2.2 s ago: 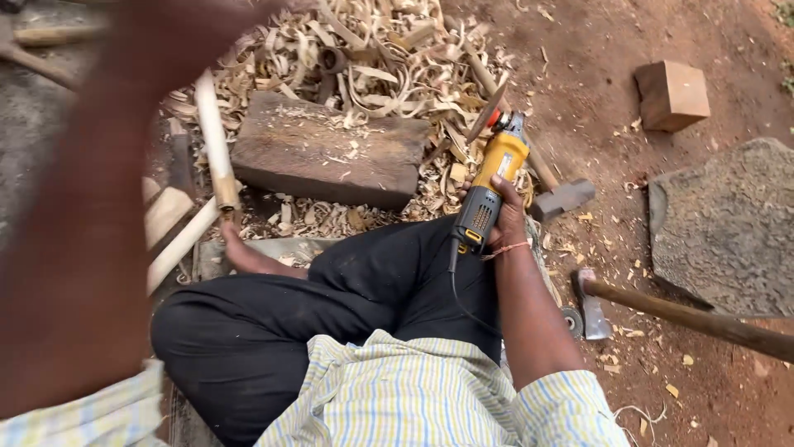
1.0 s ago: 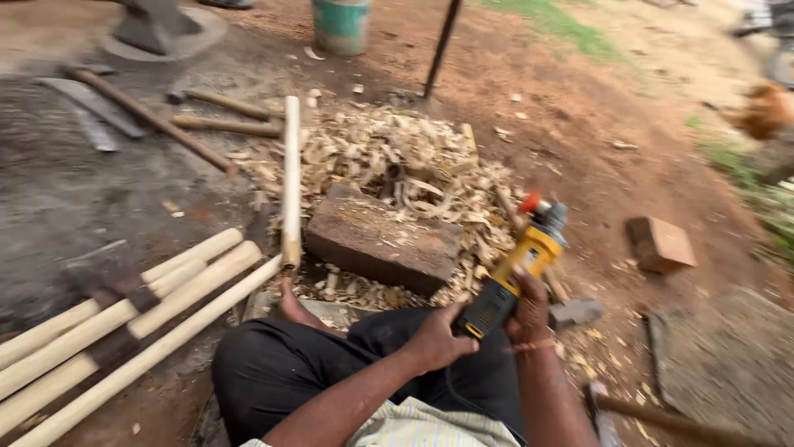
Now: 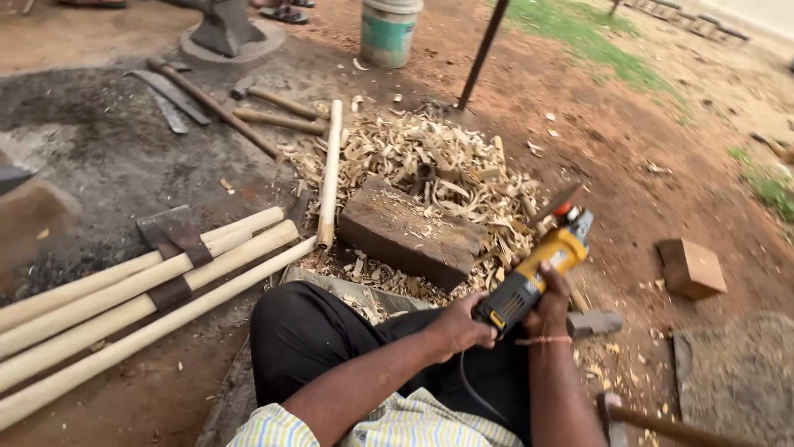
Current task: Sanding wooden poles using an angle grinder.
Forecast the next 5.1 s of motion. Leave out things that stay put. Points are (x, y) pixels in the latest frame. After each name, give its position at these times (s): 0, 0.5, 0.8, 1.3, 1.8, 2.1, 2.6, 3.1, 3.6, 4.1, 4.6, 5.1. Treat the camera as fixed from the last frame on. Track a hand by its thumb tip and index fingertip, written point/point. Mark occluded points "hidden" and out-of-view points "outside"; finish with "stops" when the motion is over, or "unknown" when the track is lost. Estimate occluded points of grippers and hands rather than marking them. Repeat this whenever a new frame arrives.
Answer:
yellow angle grinder: (541, 266) (537, 281) (546, 279) (542, 297) (530, 241) (481, 234) (425, 245) (398, 252) (422, 247) (455, 229) (436, 224) (392, 251)
pale wooden pole with a rough darker end: (331, 171) (331, 171) (359, 102) (332, 144) (308, 286) (313, 269) (304, 255) (306, 256) (295, 257) (291, 263) (303, 258) (306, 262)
left hand: (495, 335)/(495, 302) (487, 343)/(491, 318) (344, 239)/(332, 227) (306, 228)/(285, 219) (221, 363)/(219, 350) (274, 333)/(260, 320) (278, 338)/(268, 322) (275, 340)/(267, 322) (277, 333)/(266, 321) (279, 336)/(268, 320) (270, 342)/(264, 322) (279, 345)/(260, 319)
right hand: (542, 266)/(528, 257) (534, 278)/(525, 274) (545, 279)/(531, 271) (549, 292)/(536, 283) (516, 251)/(519, 233) (474, 257)/(484, 233) (422, 263)/(432, 237) (406, 270)/(408, 241) (423, 267)/(430, 243) (446, 252)/(455, 230) (429, 248)/(436, 222) (397, 272)/(399, 244)

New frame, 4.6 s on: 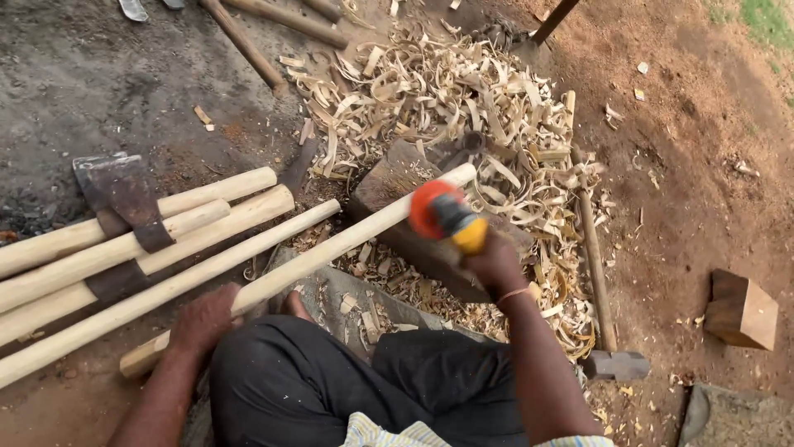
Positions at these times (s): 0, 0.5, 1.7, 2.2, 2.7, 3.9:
yellow angle grinder: (470, 235) (409, 256) (398, 265) (480, 225) (503, 223) (516, 270)
pale wooden pole with a rough darker end: (304, 264) (303, 268) (300, 270) (298, 270) (303, 279) (362, 261)
left hand: (242, 320)/(238, 295) (252, 325)/(234, 287) (246, 326)/(237, 298) (247, 326)/(234, 302) (234, 312)/(229, 306) (276, 305)/(268, 285)
right hand: (454, 263)/(469, 229) (410, 284)/(419, 248) (407, 288)/(414, 250) (465, 252)/(483, 223) (487, 251)/(496, 224) (496, 285)/(509, 261)

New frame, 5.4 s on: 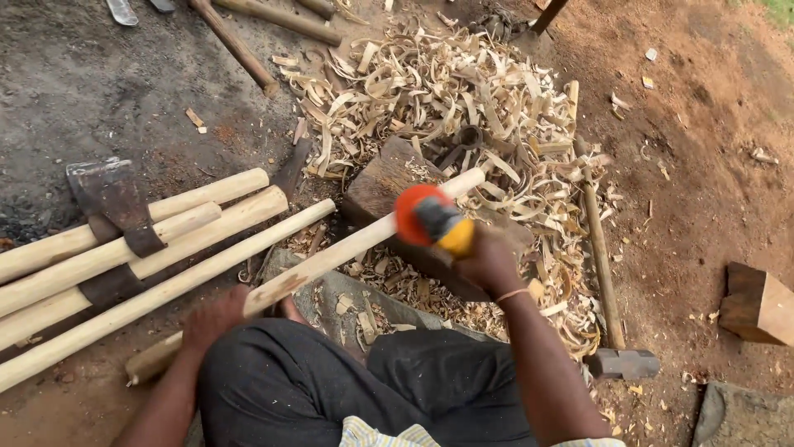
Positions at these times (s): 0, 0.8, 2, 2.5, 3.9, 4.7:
yellow angle grinder: (457, 237) (434, 243) (398, 247) (442, 239) (406, 248) (448, 231)
pale wooden pole with a rough darker end: (310, 269) (372, 260) (325, 253) (309, 260) (295, 256) (293, 268)
left hand: (262, 319)/(244, 293) (285, 302)/(283, 292) (252, 312)/(250, 282) (244, 316)/(243, 289) (244, 306)/(238, 284) (238, 293)/(235, 282)
right hand: (462, 262)/(471, 234) (299, 212)/(302, 184) (396, 265)/(408, 227) (439, 268)/(450, 235) (410, 268)/(419, 235) (443, 260)/(457, 230)

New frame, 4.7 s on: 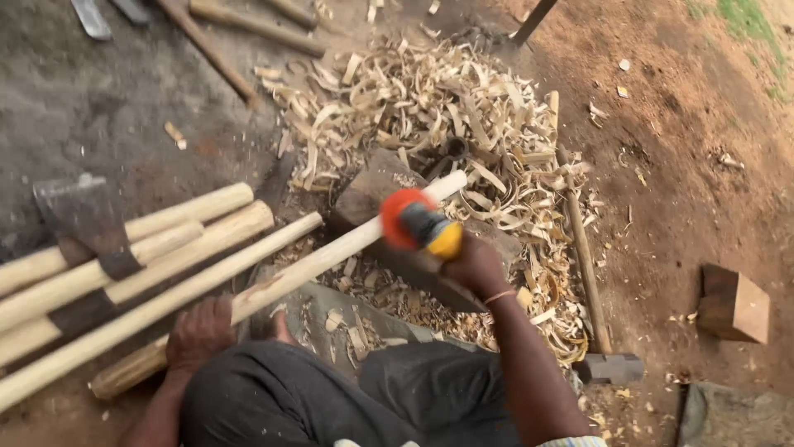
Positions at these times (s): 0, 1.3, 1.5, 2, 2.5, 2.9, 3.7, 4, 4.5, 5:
yellow angle grinder: (444, 240) (398, 271) (398, 263) (387, 273) (473, 230) (489, 231) (491, 220) (383, 270) (459, 231) (485, 220)
pale wooden pole with a rough darker end: (285, 281) (286, 282) (282, 286) (275, 289) (275, 290) (276, 299) (274, 287) (275, 280) (273, 284) (269, 282)
left hand: (228, 309)/(225, 297) (234, 324)/(219, 311) (233, 335)/(215, 321) (233, 338)/(220, 319) (232, 340)/(219, 324) (234, 327)/(211, 328) (226, 336)/(218, 307) (230, 338)/(224, 315) (228, 335)/(220, 312) (224, 334)/(218, 305)
right hand: (441, 268)/(453, 239) (401, 290)/(415, 256) (397, 289)/(408, 250) (395, 293)/(400, 258) (459, 259)/(472, 233) (477, 256)/(487, 232) (473, 249)/(486, 225) (394, 296)/(399, 256) (450, 261)/(459, 233) (466, 250)/(478, 221)

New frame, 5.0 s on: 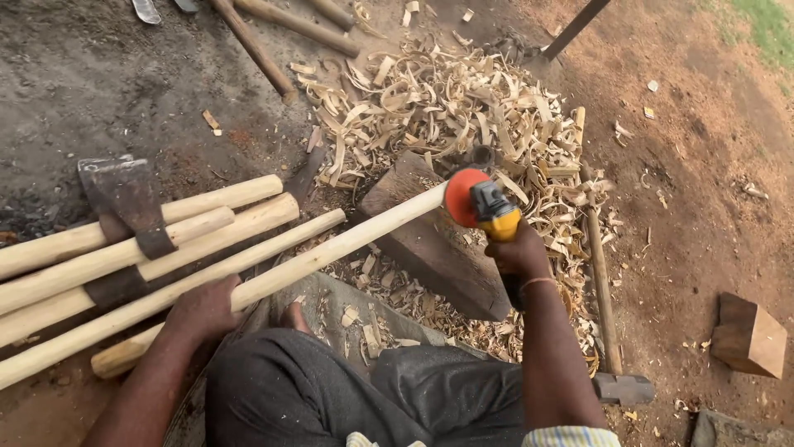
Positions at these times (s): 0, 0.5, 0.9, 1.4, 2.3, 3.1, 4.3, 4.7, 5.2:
yellow angle grinder: (502, 225) (462, 233) (412, 252) (482, 228) (443, 243) (396, 265) (557, 282) (533, 278) (500, 274)
pale wooden pole with a rough darker end: (285, 273) (285, 267) (282, 268) (276, 267) (283, 267) (272, 287) (338, 271) (335, 289) (340, 299)
left hand: (239, 320)/(235, 292) (237, 315)/(234, 280) (233, 310)/(229, 283) (239, 306)/(228, 271) (236, 302)/(230, 286) (239, 333)/(231, 308) (243, 304)/(237, 289) (247, 305)/(245, 297) (256, 332)/(253, 327)
right hand: (482, 254)/(494, 226) (455, 257)/(468, 235) (417, 274)/(428, 245) (464, 256)/(476, 232) (436, 269)/(452, 234) (402, 287)/(409, 251) (422, 177)/(423, 151) (356, 152)/(361, 119) (385, 201)/(398, 175)

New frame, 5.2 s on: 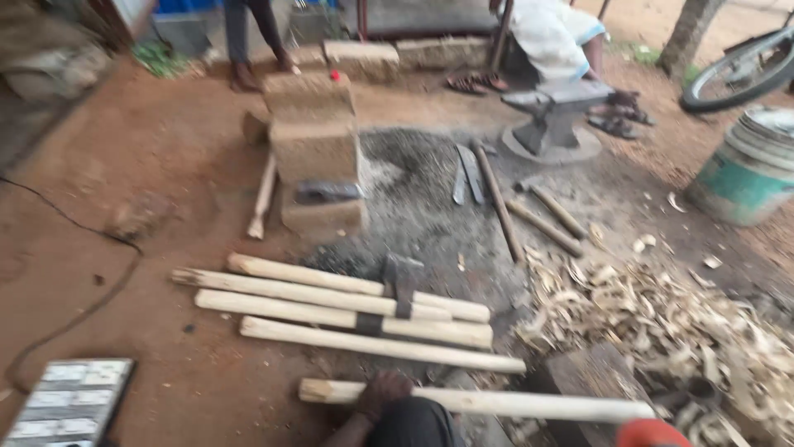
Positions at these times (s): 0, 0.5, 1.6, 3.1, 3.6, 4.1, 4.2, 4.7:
yellow angle grinder: (653, 436) (524, 365) (589, 400) (574, 403) (631, 405) (650, 405) (641, 399) (658, 410)
pale wooden pole with a rough darker end: (476, 401) (388, 354) (408, 369) (410, 366) (405, 365) (406, 369) (404, 369) (437, 369)
left hand: (403, 388)/(403, 382) (375, 381)/(378, 369) (379, 377)/(375, 364) (383, 382)/(386, 360) (375, 380)/(384, 358) (376, 383)/(384, 359) (379, 384)/(379, 365) (380, 355)/(375, 357)
right hand: (546, 315)/(564, 302) (526, 391)/(542, 361) (568, 418)/(602, 407) (563, 426)/(585, 399) (604, 423)/(625, 402) (627, 426)/(648, 405) (622, 427)/(642, 403) (640, 437)/(665, 417)

